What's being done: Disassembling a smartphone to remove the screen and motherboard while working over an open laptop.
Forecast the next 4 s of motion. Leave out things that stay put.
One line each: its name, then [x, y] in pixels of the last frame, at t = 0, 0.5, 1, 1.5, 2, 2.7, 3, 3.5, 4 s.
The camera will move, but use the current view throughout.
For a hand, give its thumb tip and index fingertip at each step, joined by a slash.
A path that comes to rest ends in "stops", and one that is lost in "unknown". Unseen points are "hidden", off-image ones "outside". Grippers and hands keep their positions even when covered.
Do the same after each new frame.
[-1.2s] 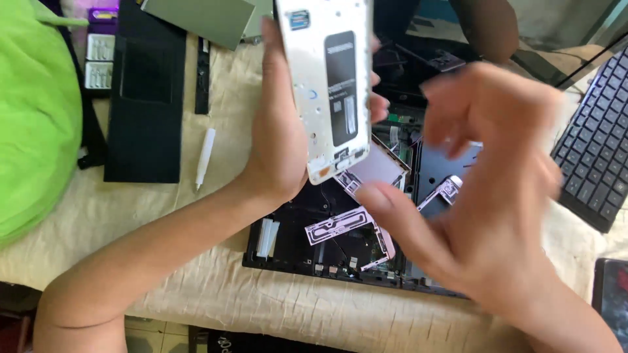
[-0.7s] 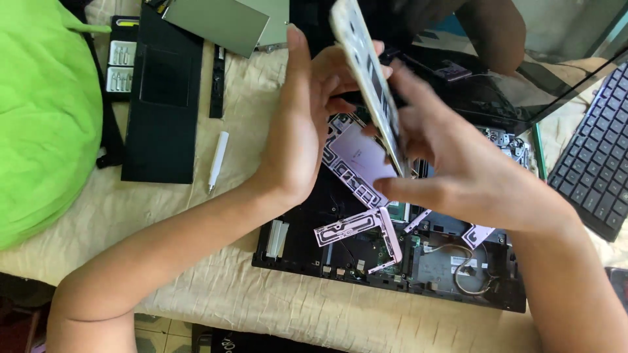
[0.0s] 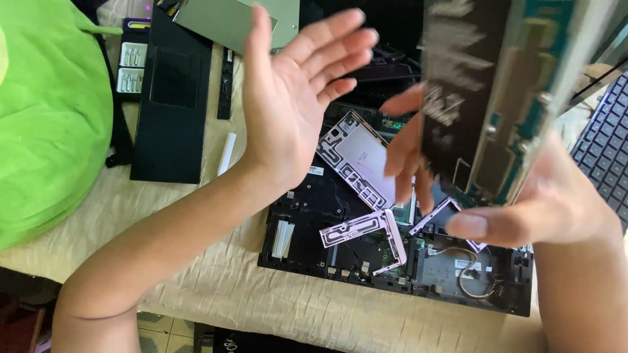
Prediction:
opened Samsung smartphone chassis: [505, 93] [345, 89] [345, 90] [332, 124] [425, 84] [484, 136] [471, 133] [476, 111] [446, 172]
left hand: [253, 24]/[355, 18] [235, 34]/[345, 18] [252, 25]/[361, 17] [269, 21]/[377, 17] [298, 23]/[373, 53] [324, 65]/[396, 28] [323, 105]/[389, 55] [363, 115]/[359, 60] [402, 152]/[416, 130]
right hand: [444, 219]/[398, 103] [368, 175]/[434, 28] [366, 174]/[435, 34] [338, 209]/[357, 100] [460, 144]/[448, 77] unknown

